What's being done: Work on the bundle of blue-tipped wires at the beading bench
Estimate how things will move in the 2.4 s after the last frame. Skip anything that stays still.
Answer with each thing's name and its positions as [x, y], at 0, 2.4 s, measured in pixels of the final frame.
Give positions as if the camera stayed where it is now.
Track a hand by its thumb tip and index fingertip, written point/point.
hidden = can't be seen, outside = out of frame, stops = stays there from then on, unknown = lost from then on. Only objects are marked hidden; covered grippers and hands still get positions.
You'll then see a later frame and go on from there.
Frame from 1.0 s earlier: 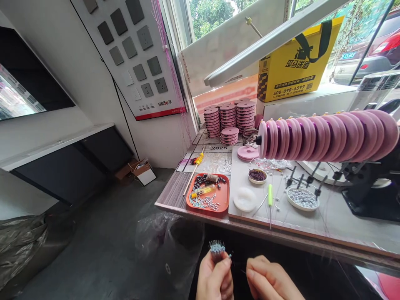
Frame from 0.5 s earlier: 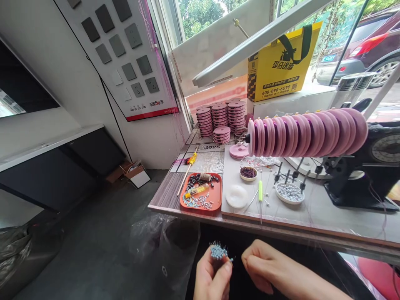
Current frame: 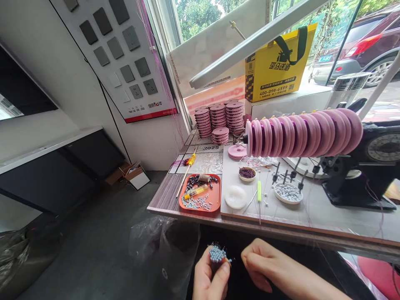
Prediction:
right hand: [248, 265]/[259, 281] [239, 258]/[244, 281]

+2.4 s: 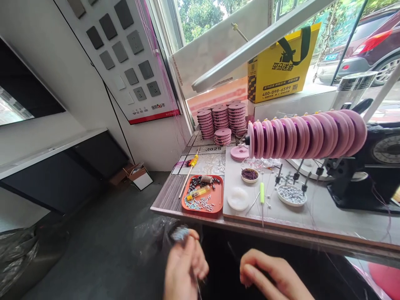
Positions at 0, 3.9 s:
bundle of blue-tipped wires: [181, 238] [218, 245]
left hand: [188, 237]/[195, 248] [230, 256]/[234, 247]
right hand: [241, 259]/[246, 283] [241, 196]/[241, 205]

